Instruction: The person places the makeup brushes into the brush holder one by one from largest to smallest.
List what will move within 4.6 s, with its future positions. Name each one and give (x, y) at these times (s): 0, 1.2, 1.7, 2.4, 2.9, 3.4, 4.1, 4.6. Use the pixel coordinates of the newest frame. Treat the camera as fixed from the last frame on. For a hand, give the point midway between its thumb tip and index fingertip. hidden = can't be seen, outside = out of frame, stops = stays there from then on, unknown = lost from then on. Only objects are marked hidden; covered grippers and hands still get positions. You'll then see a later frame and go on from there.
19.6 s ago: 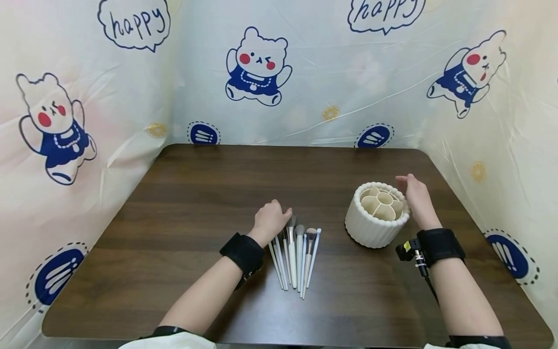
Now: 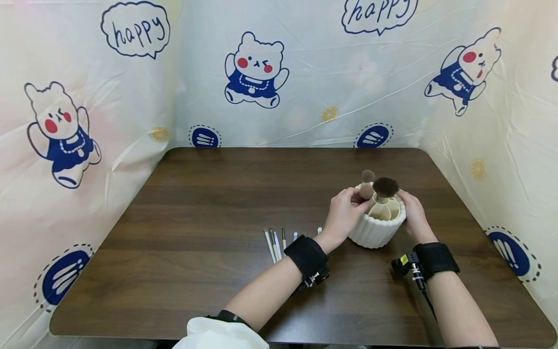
white ribbed brush holder: (378, 218) (378, 218) (378, 218) (377, 218) (376, 216) (373, 215) (370, 215) (367, 213)
large dark powder brush: (383, 200) (383, 200) (383, 200) (382, 200) (381, 199) (377, 196) (376, 197) (370, 193)
medium gray-bristled brush: (366, 192) (366, 192) (366, 192) (365, 191) (366, 189) (368, 182) (368, 181) (373, 181)
medium brown-bristled brush: (363, 201) (367, 206) (367, 208) (366, 209) (364, 207) (357, 202) (356, 202) (350, 194)
left hand: (362, 199) (366, 206) (338, 199) (348, 212) (348, 209) (342, 203) (348, 215) (340, 206)

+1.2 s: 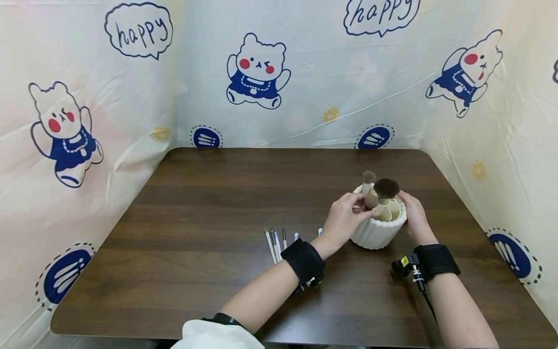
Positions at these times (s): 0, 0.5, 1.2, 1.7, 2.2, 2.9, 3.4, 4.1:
white ribbed brush holder: (378, 219) (378, 219) (378, 219) (377, 217) (374, 216) (371, 216) (368, 214) (365, 215)
large dark powder brush: (384, 201) (384, 201) (383, 201) (382, 200) (378, 197) (377, 198) (371, 194) (369, 193)
medium gray-bristled brush: (366, 192) (366, 192) (366, 192) (367, 190) (369, 183) (369, 182) (374, 182) (375, 182)
medium brown-bristled brush: (368, 207) (368, 209) (367, 210) (365, 208) (358, 203) (357, 203) (351, 195) (349, 194)
left hand: (367, 207) (339, 200) (349, 213) (349, 210) (343, 204) (349, 216) (341, 207) (345, 220)

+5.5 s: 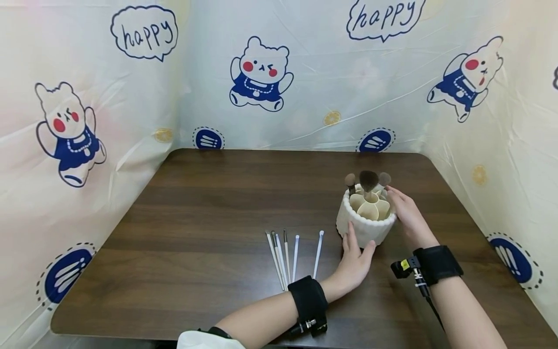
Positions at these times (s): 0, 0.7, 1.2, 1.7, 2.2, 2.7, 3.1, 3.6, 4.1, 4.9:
medium brown-bristled brush: (352, 191) (354, 184) (352, 184) (353, 183) (356, 181) (356, 181) (358, 180) (361, 180) hidden hidden
left hand: (353, 230) (343, 219) (347, 224) (345, 223) unknown

